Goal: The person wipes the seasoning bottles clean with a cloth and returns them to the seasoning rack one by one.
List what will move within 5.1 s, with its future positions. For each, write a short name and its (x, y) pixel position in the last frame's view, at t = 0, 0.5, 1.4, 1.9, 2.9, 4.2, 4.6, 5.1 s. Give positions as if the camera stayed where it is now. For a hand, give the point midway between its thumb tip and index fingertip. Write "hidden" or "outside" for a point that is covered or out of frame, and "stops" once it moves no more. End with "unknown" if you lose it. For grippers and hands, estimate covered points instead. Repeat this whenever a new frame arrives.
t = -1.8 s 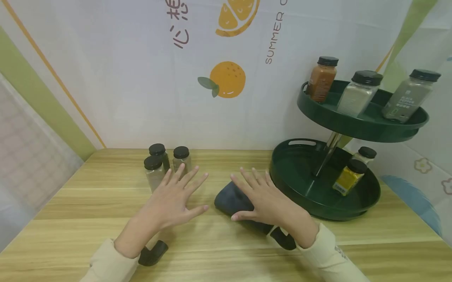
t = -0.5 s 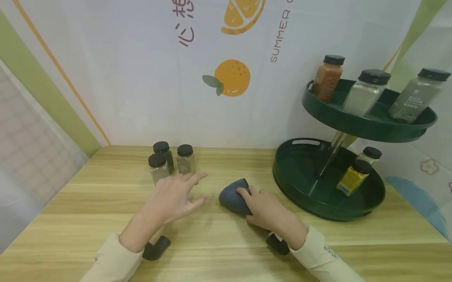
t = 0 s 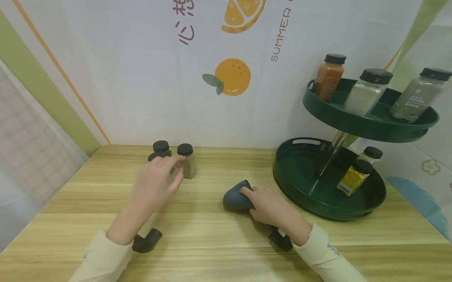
dark blue cloth: (238, 198) (240, 199) (240, 199) (239, 199) (247, 183) (248, 172) (224, 181) (231, 187)
beige powder bottle with black cap: (155, 158) (155, 158) (159, 170) (168, 172) (214, 199) stops
left hand: (178, 165) (154, 157) (158, 170) (171, 171) (221, 199) (223, 200) stops
right hand: (242, 202) (245, 202) (244, 202) (244, 202) (250, 187) (249, 172) (227, 180) (235, 183)

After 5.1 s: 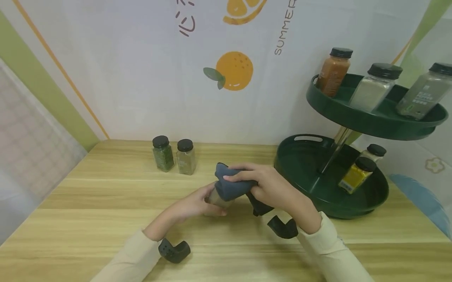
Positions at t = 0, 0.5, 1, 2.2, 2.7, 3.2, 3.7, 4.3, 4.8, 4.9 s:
dark blue cloth: (232, 185) (237, 180) (249, 165) (245, 171) (233, 184) (250, 167) (227, 185) (243, 176) (228, 185) (231, 186)
right hand: (237, 181) (241, 177) (250, 166) (249, 172) (239, 183) (253, 168) (227, 182) (245, 172) (230, 183) (233, 184)

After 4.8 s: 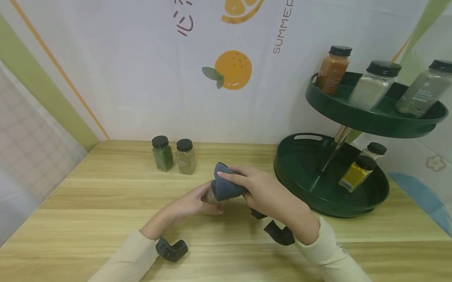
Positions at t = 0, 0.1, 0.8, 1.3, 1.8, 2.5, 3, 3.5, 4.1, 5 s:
dark blue cloth: (227, 185) (230, 186) (246, 173) (232, 192) (249, 189) (228, 181) (247, 178) (228, 181) (240, 177) (223, 183)
right hand: (229, 182) (232, 183) (247, 172) (236, 189) (251, 183) (229, 179) (247, 175) (228, 181) (242, 175) (223, 182)

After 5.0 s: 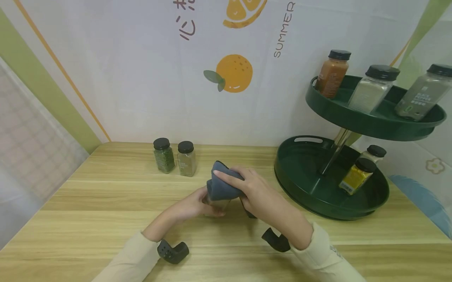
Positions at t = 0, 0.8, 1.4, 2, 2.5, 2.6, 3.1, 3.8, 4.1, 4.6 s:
dark blue cloth: (224, 185) (231, 182) (252, 168) (245, 168) (228, 179) (226, 178) (220, 189) (243, 183) (227, 178) (235, 192)
right hand: (224, 184) (233, 181) (253, 166) (248, 167) (230, 179) (226, 181) (220, 190) (246, 183) (230, 180) (238, 193)

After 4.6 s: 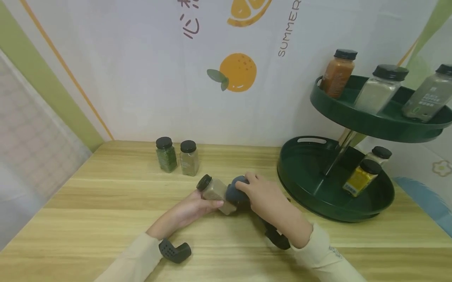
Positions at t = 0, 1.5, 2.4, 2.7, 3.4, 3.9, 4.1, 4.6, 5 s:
dark blue cloth: (237, 192) (244, 202) (228, 194) (240, 203) (227, 180) (223, 184) (224, 185) (245, 190) (235, 175)
left hand: (221, 197) (223, 199) (221, 197) (222, 200) (223, 199) (219, 192) stops
right hand: (241, 194) (250, 204) (230, 199) (246, 206) (231, 184) (224, 188) (228, 188) (250, 191) (239, 177)

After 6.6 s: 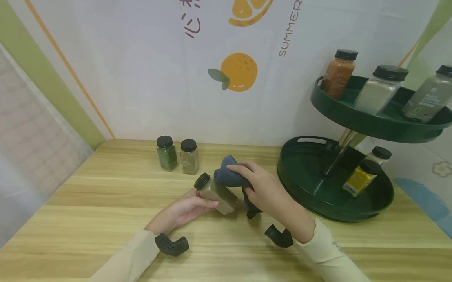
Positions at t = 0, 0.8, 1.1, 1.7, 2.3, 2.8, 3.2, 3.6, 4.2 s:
dark blue cloth: (230, 175) (241, 200) (248, 185) (222, 185) (239, 201) (242, 186) (233, 172) (225, 183) (247, 194)
beige powder bottle with black cap: (216, 194) (215, 194) (217, 194) (215, 196) (216, 192) (210, 182) (214, 193) (217, 197) (216, 187)
left hand: (217, 197) (217, 199) (218, 199) (219, 189) (219, 193) (205, 176) (214, 186) (214, 190) (210, 182)
right hand: (233, 177) (247, 197) (251, 186) (226, 186) (245, 199) (247, 185) (236, 175) (229, 184) (251, 191)

